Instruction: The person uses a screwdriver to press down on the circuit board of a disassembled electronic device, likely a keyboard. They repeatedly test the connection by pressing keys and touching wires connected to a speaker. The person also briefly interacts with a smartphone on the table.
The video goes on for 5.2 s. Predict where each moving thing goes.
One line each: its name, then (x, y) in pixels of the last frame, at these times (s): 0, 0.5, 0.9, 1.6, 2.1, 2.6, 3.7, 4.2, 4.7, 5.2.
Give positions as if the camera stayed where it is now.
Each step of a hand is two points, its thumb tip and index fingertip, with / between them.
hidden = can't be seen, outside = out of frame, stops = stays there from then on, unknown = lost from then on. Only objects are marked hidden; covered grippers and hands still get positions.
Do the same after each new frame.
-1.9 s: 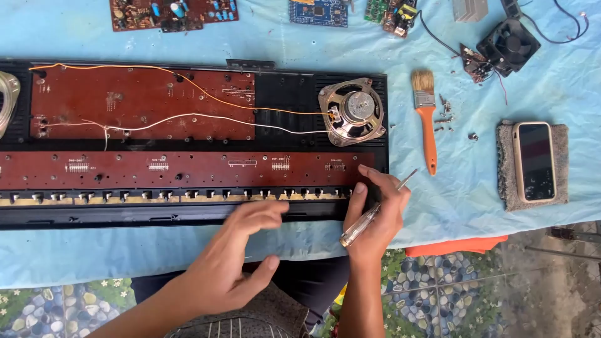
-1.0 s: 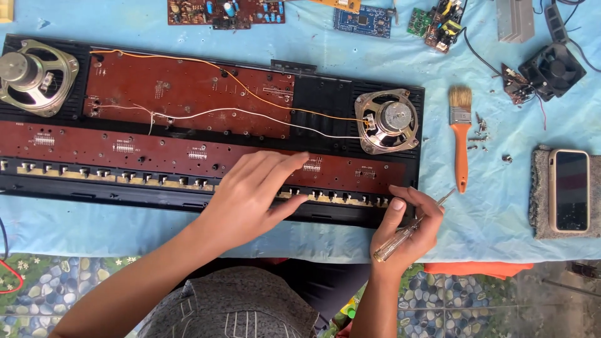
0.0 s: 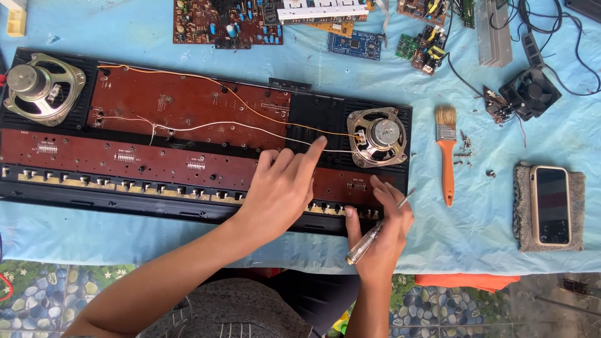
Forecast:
left hand: (303, 173)/(322, 140) (305, 170)/(313, 130) (305, 172)/(317, 137) (308, 171)/(320, 143) (300, 170)/(314, 137) (319, 177)/(310, 127) (312, 260)/(327, 254) (308, 258)/(314, 251) (308, 186)/(297, 172) (306, 175)/(296, 183)

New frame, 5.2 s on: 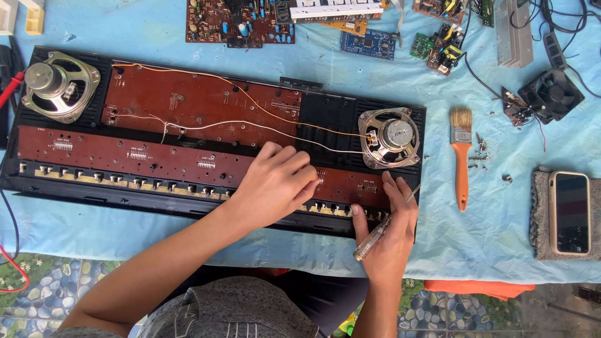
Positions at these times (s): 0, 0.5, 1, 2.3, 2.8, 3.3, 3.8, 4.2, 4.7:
left hand: (314, 173)/(304, 182) (314, 172)/(304, 179) (316, 176)/(302, 182) (310, 200)/(316, 166) (315, 172)/(309, 179) (315, 177)/(308, 181) (316, 177)/(307, 184) (311, 175)/(303, 183) (312, 172)/(309, 176)

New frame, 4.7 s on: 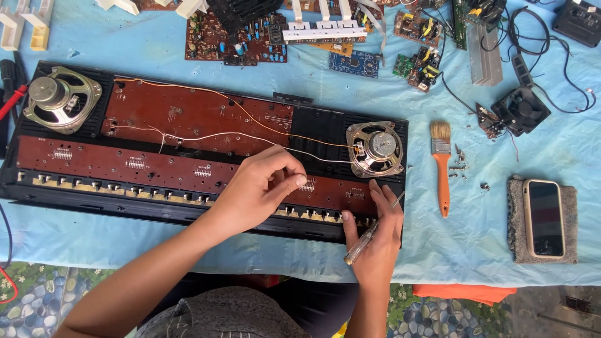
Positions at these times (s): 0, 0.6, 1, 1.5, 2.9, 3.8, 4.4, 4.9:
left hand: (304, 179)/(302, 183) (298, 72)/(309, 9) (303, 184)/(308, 177) (309, 195)/(308, 179) (306, 196)/(323, 162) (305, 192)/(319, 164) (305, 189)/(315, 166) (308, 182)/(322, 161)

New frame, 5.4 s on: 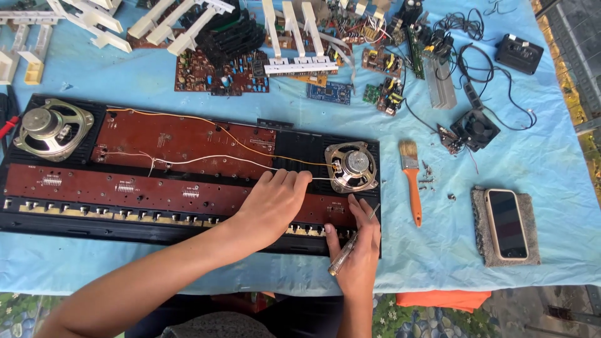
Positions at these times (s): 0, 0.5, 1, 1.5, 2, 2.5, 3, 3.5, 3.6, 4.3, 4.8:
clear-handled tester screwdriver: (351, 244) (351, 243) (352, 243) (359, 249) (370, 228) (403, 227) (388, 216) (387, 210) (380, 204) (408, 265) (507, 272)
left hand: (274, 208)/(304, 182) (273, 216)/(302, 187) (271, 207)/(299, 191) (274, 205)/(298, 196) (288, 200)/(298, 201) (283, 207)/(296, 199) (283, 205)/(297, 197) (284, 208)/(299, 197) (285, 204)/(299, 196) (284, 198)/(293, 195) (284, 202)/(291, 192)
right hand: (330, 225)/(350, 206) (329, 224)/(350, 206) (331, 224)/(350, 206) (343, 235)/(362, 211) (359, 201)/(344, 205) (396, 201)/(382, 217) (372, 192)/(370, 210) (376, 190)/(373, 202) (371, 186)/(371, 197) (405, 238)/(400, 231) (482, 256)/(508, 262)

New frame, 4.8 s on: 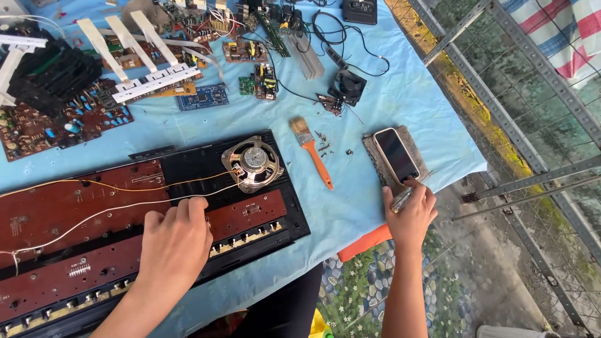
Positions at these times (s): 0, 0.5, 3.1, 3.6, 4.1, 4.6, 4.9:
clear-handled tester screwdriver: (407, 194) (420, 186) (293, 212) (291, 215) (293, 224) (283, 222) (286, 216)
right hand: (386, 191)/(405, 186) (401, 174)/(425, 174) (275, 230)/(281, 198) (275, 224)/(284, 199) (273, 225)/(286, 207) (260, 215)/(275, 202) (263, 213)/(279, 201)

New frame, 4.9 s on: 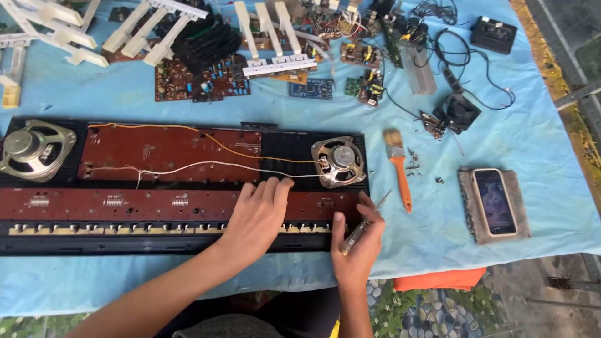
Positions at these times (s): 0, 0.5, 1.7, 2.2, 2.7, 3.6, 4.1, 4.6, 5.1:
left hand: (271, 202)/(288, 182) (267, 202)/(288, 179) (271, 204)/(291, 177) (276, 208)/(298, 174) (269, 209)/(300, 179) (268, 208)/(301, 178) (269, 200)/(287, 169) stops

